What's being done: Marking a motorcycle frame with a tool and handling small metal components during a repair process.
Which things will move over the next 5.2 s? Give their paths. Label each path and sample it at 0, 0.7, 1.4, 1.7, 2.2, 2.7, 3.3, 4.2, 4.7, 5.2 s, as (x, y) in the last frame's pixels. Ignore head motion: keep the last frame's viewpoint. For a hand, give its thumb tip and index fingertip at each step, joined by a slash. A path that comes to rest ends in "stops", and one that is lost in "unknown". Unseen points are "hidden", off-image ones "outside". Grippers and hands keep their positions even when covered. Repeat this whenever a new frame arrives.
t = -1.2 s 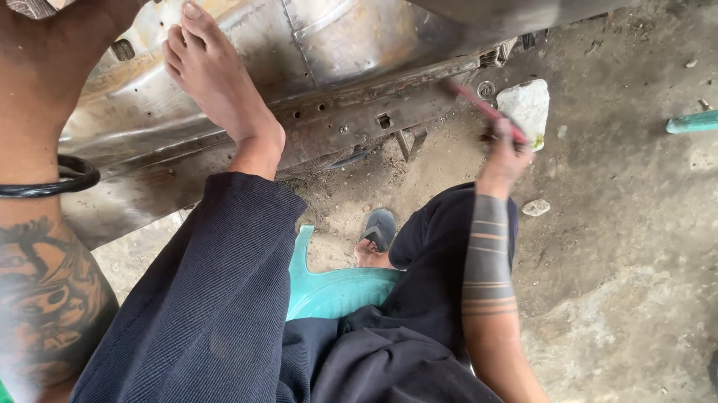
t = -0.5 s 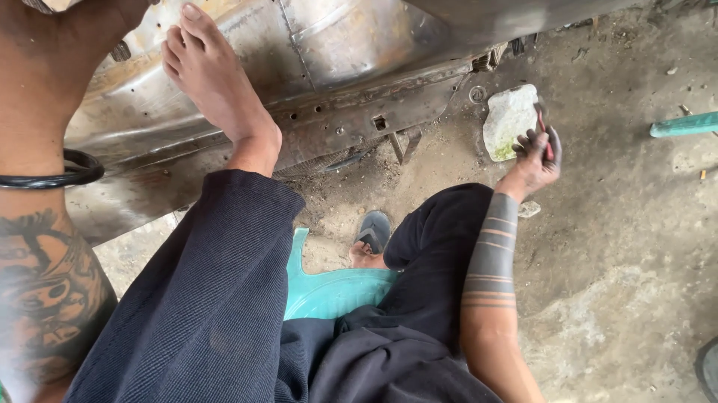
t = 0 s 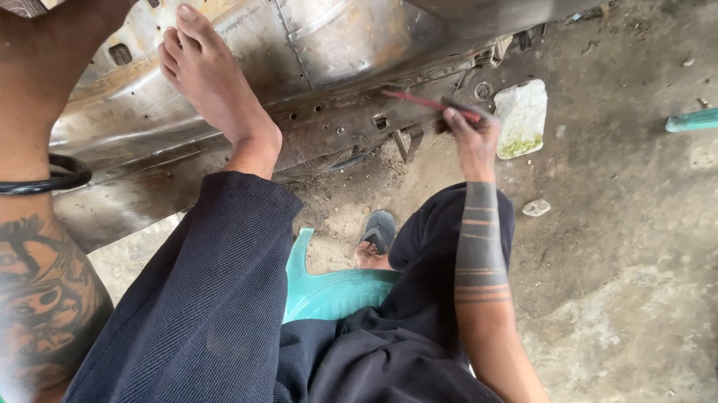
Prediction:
red-handled wire brush: (431, 104) (515, 87) (508, 88) (508, 87) (499, 93) (512, 88) (517, 88) (518, 87) (521, 87) (491, 94)
left hand: (191, 49)/(175, 9) (204, 19)/(191, 12) (197, 19)/(190, 14) (190, 11)/(196, 9) (195, 16)/(192, 12) (199, 23)/(180, 13) (200, 18)/(188, 13) (195, 30)/(177, 12) (196, 43)/(176, 9) (198, 15)/(191, 11)
right hand: (446, 114)/(443, 101) (532, 103)/(526, 96) (530, 108)/(525, 103) (526, 107)/(524, 100) (513, 109)/(512, 100) (530, 109)/(526, 101) (532, 109)/(528, 100) (533, 109)/(528, 99) (533, 108)/(528, 99) (507, 107)/(504, 102)

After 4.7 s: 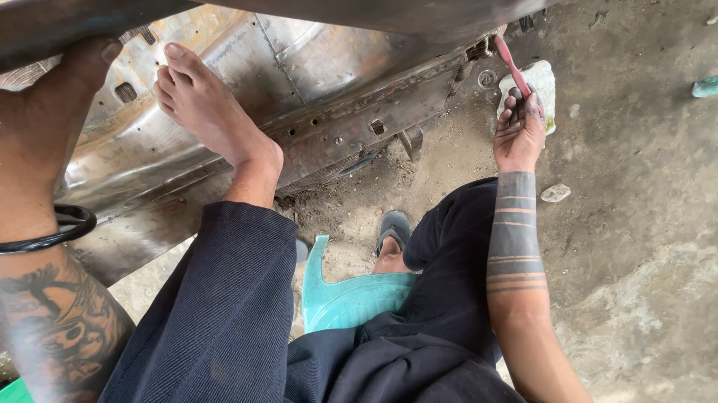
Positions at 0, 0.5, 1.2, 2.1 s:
red-handled wire brush: (518, 76) (487, 87) (417, 112) (461, 98)
left hand: (188, 77)/(163, 50) (184, 53)/(179, 49) stops
right hand: (534, 96)/(528, 87) (506, 98)/(502, 93) (437, 128)/(435, 114) (478, 106)/(477, 100)

